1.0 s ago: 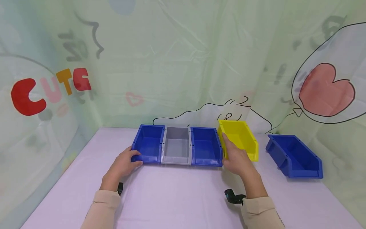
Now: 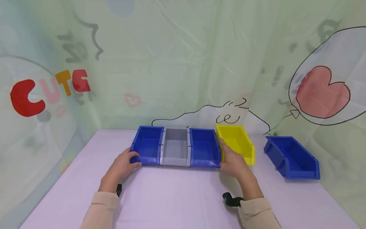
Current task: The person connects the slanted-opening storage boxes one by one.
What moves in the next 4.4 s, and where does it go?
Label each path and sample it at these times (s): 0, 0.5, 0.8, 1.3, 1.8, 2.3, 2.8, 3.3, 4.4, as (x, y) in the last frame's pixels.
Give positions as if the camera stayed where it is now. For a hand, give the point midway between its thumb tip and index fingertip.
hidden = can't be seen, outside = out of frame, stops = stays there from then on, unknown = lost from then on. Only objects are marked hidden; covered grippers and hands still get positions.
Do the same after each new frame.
blue storage box: (147, 146) (147, 146) (147, 145) (147, 146) (147, 145) (147, 145) (148, 145) (148, 145) (137, 146)
gray storage box: (176, 147) (176, 147) (176, 147) (176, 147) (176, 147) (176, 147) (176, 147) (176, 147) (166, 147)
blue storage box: (205, 148) (205, 148) (205, 148) (205, 148) (205, 148) (205, 148) (205, 148) (205, 148) (195, 149)
yellow storage box: (236, 144) (236, 145) (236, 145) (236, 145) (235, 146) (234, 147) (234, 148) (234, 148) (225, 150)
right hand: (230, 150) (229, 152) (230, 153) (229, 153) (229, 154) (228, 154) (229, 153) (228, 153) (246, 141)

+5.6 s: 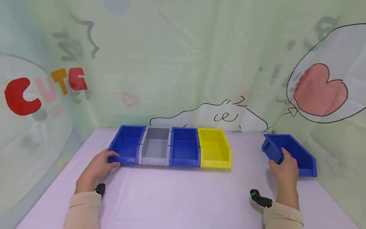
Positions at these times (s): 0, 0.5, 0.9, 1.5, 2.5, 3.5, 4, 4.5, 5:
blue storage box: (290, 155) (286, 155) (285, 155) (286, 155) (274, 147) (249, 139) stops
right hand: (286, 153) (278, 153) (277, 158) (276, 159) (266, 152) (244, 147) stops

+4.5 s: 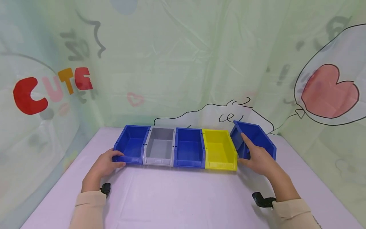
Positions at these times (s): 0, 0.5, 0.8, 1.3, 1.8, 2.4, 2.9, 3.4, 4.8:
blue storage box: (253, 142) (253, 143) (253, 143) (253, 143) (253, 144) (252, 144) (253, 144) (252, 146) (249, 150)
right hand: (248, 148) (247, 149) (246, 149) (245, 150) (245, 152) (244, 154) (244, 155) (243, 156) (242, 159)

